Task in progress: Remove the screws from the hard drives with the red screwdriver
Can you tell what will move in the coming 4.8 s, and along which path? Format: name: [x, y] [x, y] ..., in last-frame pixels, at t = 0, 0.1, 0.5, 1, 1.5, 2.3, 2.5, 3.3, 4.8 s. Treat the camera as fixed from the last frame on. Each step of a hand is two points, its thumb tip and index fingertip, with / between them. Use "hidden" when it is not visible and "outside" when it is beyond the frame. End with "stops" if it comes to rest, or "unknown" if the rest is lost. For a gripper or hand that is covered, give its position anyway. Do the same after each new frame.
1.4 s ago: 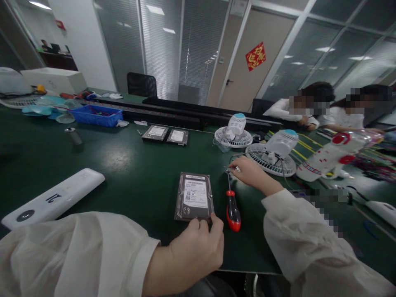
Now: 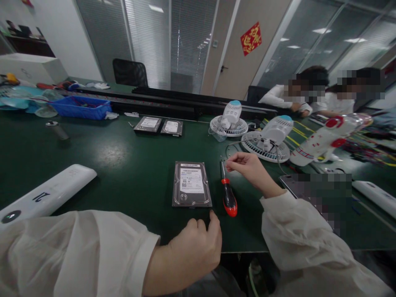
small metal screw: [225, 164] [224, 167] [218, 198] [211, 203] stops
right hand: [222, 163]/[227, 165] [221, 166]/[226, 166] [216, 199]/[216, 192] [215, 205]/[210, 207] [210, 204]/[211, 208] [213, 205]/[211, 212] [214, 206]/[211, 207] stops

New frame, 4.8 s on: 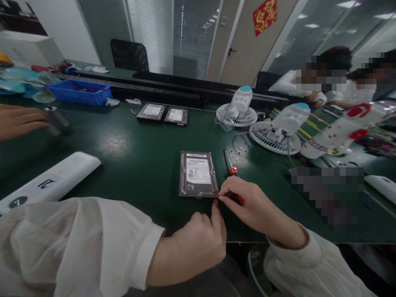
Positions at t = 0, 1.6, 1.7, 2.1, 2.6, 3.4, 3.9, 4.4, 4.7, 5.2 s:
red and black screwdriver: [234, 174] hidden [294, 136] [260, 153] [282, 160] [269, 165] [266, 161] [255, 156] [259, 162] [260, 161]
left hand: [219, 232]/[221, 212] [216, 229]/[222, 209] [215, 228]/[222, 209] [213, 226]/[221, 209] [215, 227]/[222, 209] stops

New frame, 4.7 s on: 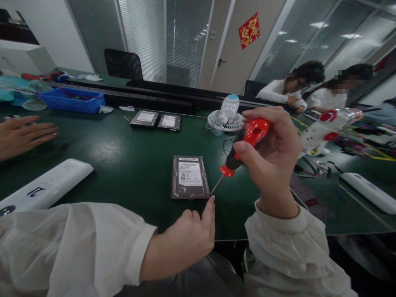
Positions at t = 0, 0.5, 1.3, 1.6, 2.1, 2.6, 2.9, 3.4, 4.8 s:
right hand: [239, 144]/[246, 113] [244, 142]/[259, 106] [243, 142]/[254, 113] [244, 144]/[256, 115] [242, 143]/[252, 112] [252, 142]/[258, 107] [236, 145]/[251, 113] [239, 143]/[253, 114] [235, 144]/[254, 109]

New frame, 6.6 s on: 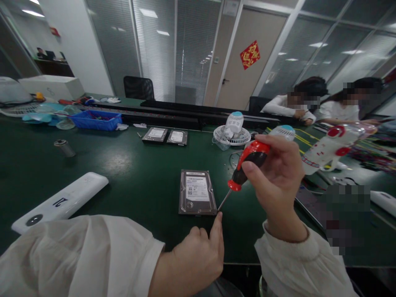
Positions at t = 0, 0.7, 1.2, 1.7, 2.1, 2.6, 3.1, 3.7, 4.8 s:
right hand: [243, 163]/[258, 137] [258, 158]/[260, 135] [253, 160]/[260, 134] [254, 160]/[262, 134] [255, 160]/[262, 132] [251, 159]/[261, 132] [257, 163]/[262, 134] [244, 163]/[259, 137] [245, 160]/[259, 131]

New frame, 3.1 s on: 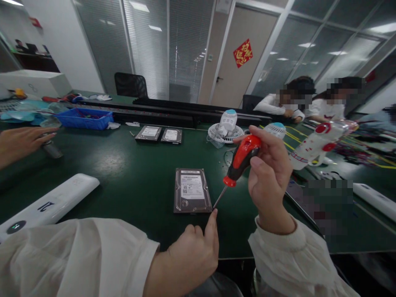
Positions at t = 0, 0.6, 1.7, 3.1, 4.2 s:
right hand: [250, 159]/[254, 130] [237, 159]/[251, 134] [238, 157]/[251, 128] [234, 160]/[251, 129] [232, 163]/[250, 129]

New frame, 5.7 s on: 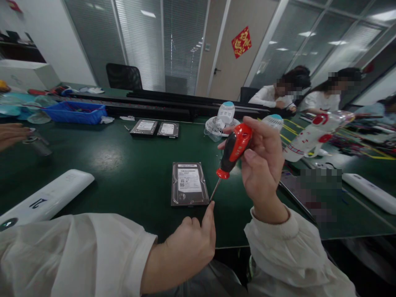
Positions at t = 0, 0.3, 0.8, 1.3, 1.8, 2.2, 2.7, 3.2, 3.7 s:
right hand: [246, 153]/[249, 119] [229, 155]/[251, 125] [247, 152]/[249, 118] [231, 155]/[252, 128] [235, 156]/[248, 124] [231, 152]/[255, 132] [243, 151]/[249, 121] [249, 150]/[251, 120] [244, 154]/[256, 116]

